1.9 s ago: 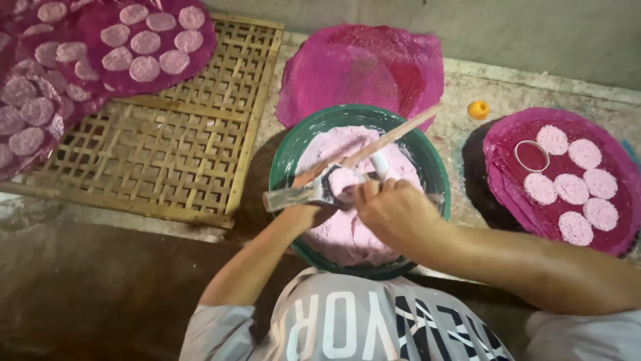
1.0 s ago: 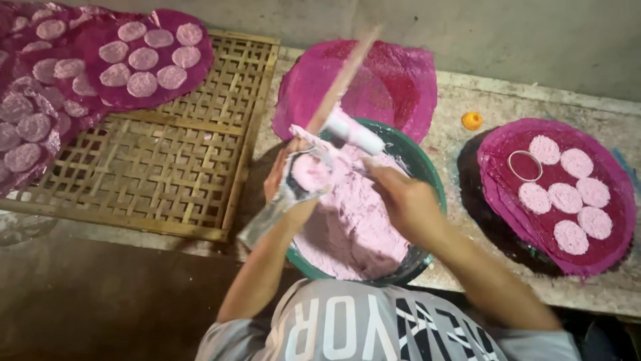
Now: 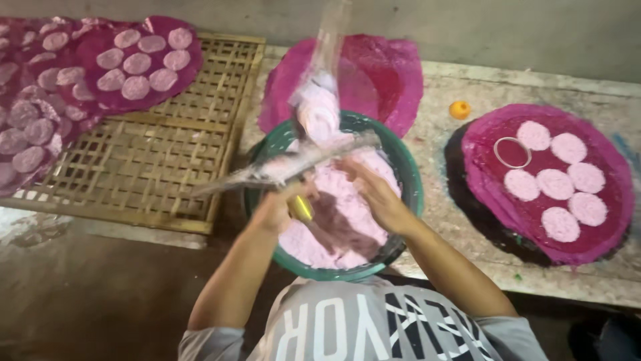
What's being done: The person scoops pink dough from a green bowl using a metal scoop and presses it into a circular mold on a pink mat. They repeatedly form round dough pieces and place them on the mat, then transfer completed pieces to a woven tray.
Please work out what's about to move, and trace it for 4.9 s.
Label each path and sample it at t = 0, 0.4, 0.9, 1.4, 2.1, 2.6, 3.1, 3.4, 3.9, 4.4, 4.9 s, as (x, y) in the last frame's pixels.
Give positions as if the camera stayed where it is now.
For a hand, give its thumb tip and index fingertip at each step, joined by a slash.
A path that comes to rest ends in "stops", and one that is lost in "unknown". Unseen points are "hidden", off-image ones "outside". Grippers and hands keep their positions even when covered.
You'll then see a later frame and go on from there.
wooden dough press with brass barrel: (306, 160) (458, 230) (580, 233) (596, 200) (536, 208) (547, 168) (514, 167) (528, 162) (513, 165) (521, 156) (518, 157)
wooden-handled spatula knife: (321, 185) (318, 202) stops
round stack of pink mats: (546, 185) (546, 185) (546, 185) (521, 189) (522, 169) stops
left hand: (303, 186)/(309, 177) (446, 247)/(457, 234) (635, 262)/outside (458, 152)/(457, 141) (527, 96)/(570, 77) (502, 98)/(513, 82) (458, 99)/(473, 97) (473, 96)/(486, 97) (469, 93)/(480, 93) (479, 85)/(492, 83) (468, 135)/(474, 146)
right hand: (351, 184)/(337, 152) (588, 239)/(548, 170) outside outside/(622, 238) (633, 188)/(566, 214) (617, 164)/(589, 192) (571, 152)/(562, 188) (584, 144)/(563, 165) (566, 151)/(551, 179) (568, 146)/(557, 175) (582, 149)/(543, 154)

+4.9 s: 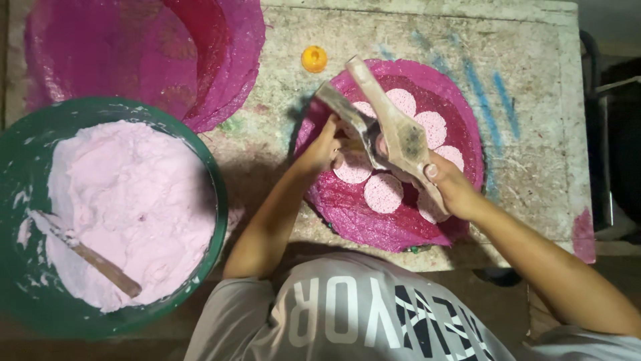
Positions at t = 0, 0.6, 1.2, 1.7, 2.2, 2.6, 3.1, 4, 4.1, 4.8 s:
wooden dough press with brass barrel: (396, 142) (486, 152) (552, 180) (527, 190) (522, 183) (522, 183) (522, 183) (511, 170) (505, 171) (569, 187)
white ring mold: (353, 163) (358, 159) (290, 147) (289, 169) (274, 160) (274, 160) (274, 160) (274, 160) (274, 160) (287, 160)
dark red mesh sheet with dough rounds: (399, 150) (399, 150) (399, 150) (399, 150) (411, 140) (421, 143) (580, 58) (535, 65) stops
round stack of pink mats: (391, 155) (391, 155) (391, 155) (391, 155) (391, 155) (391, 155) (391, 155) (407, 136) (406, 141) (400, 138)
left hand: (335, 118)/(351, 124) (360, 184)/(338, 128) (312, 166)/(261, 135) (312, 175)/(290, 150) (345, 132)/(350, 109) (357, 129)/(368, 106) (540, 8)/outside (329, 138)/(300, 107) (333, 146)/(312, 114) (273, 152)/(269, 148)
right hand: (430, 169)/(406, 154) (488, 207)/(472, 179) (544, 212)/(550, 215) (522, 207)/(559, 207) (489, 165)/(491, 168) (516, 150)/(518, 148) outside (485, 209)/(531, 194) (484, 206)/(537, 192) (524, 242)/(539, 215)

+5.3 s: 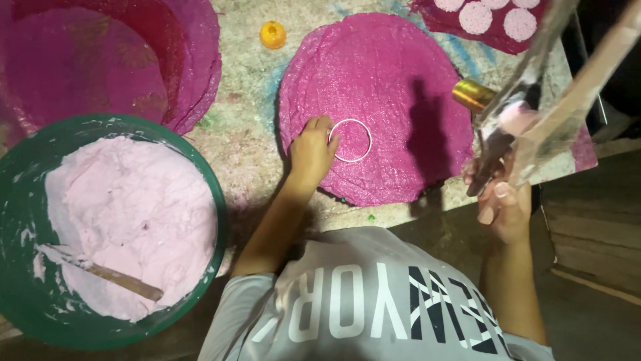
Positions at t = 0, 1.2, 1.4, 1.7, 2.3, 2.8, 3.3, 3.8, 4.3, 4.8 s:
wooden dough press with brass barrel: (523, 122) (462, 121) (383, 146) (378, 125) (368, 119) (350, 119) (360, 112) (391, 95) (476, 123) (501, 139)
left hand: (339, 135)/(331, 125) (353, 150)/(352, 132) (283, 80)/(349, 55) (272, 64)/(298, 74) (275, 75)/(291, 87) (253, 62)/(274, 77) (270, 55)/(289, 70) (348, 118)/(355, 98) (367, 145)/(365, 142) (331, 130)/(341, 124)
right hand: (502, 189)/(504, 144) (460, 183)/(447, 156) (434, 176)/(410, 191) (419, 125)/(417, 161) (391, 127)/(409, 148) (375, 131)/(385, 150) (387, 121)/(394, 135) (430, 140)/(409, 134) (496, 182)/(460, 151) (517, 204)/(485, 163)

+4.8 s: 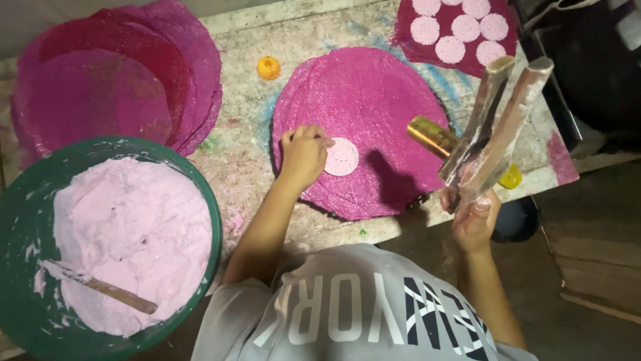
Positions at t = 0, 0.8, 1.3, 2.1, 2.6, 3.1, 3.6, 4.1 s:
wooden dough press with brass barrel: (476, 150) (499, 185) (424, 305) (160, 315) outside (2, 266) outside outside
wooden-handled spatula knife: (100, 286) (100, 286) (100, 286) (100, 286) (77, 275) (96, 212) (80, 246) (57, 296)
white ring mold: (340, 156) (340, 105) stops
left hand: (325, 150)/(333, 144) (367, 149)/(342, 77) (457, 336)/(452, 325) (158, 326)/(183, 305) (5, 276)/outside (26, 278)/(14, 270) (8, 278)/outside (26, 283)/outside
right hand: (492, 206)/(463, 172) (492, 240)/(470, 205) (492, 322)/(487, 255) (203, 244)/(192, 245) (117, 285)/(125, 272) (133, 221)/(115, 205) (145, 283)/(130, 273) (106, 286)/(102, 267)

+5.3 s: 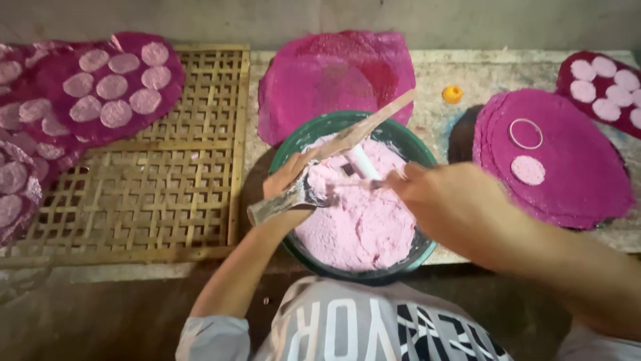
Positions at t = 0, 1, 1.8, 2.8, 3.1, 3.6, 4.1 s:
wooden dough press with brass barrel: (319, 175) (299, 156) (428, 194) (624, 180) (640, 187) outside (580, 159)
wooden-handled spatula knife: (366, 183) (359, 162) (306, 217) stops
white ring mold: (526, 133) (526, 133) (526, 133) (526, 133) (526, 133) (508, 144) (522, 139)
round stack of pink mats: (552, 158) (552, 158) (552, 158) (552, 158) (530, 160) (557, 126) (557, 126)
left hand: (332, 183)/(317, 148) (314, 168)/(301, 143) (408, 220)/(421, 216) (600, 174)/(611, 150) (484, 142)/(457, 118) (493, 173)/(504, 150) (527, 131)/(514, 113)
right hand: (416, 201)/(392, 181) (379, 196)/(375, 178) (516, 161)/(507, 115) outside/(613, 209) outside/(620, 212) outside/(631, 174) outside/(578, 186)

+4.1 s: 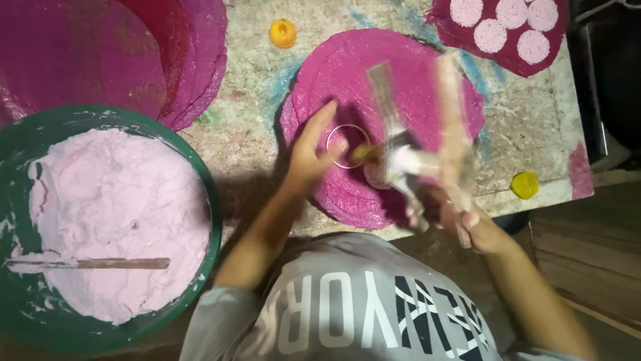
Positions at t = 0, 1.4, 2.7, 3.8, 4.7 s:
wooden dough press with brass barrel: (419, 162) (376, 130) (388, 127) (403, 123) (364, 92)
left hand: (348, 142)/(342, 105) (294, 61)/(306, 63) (322, 110)/(327, 91) (339, 95)/(355, 69) (280, 41)/(294, 56)
right hand: (466, 215)/(419, 187) (410, 143)/(407, 163) (439, 165)/(401, 162) (452, 140)/(410, 143) (393, 95)/(405, 117)

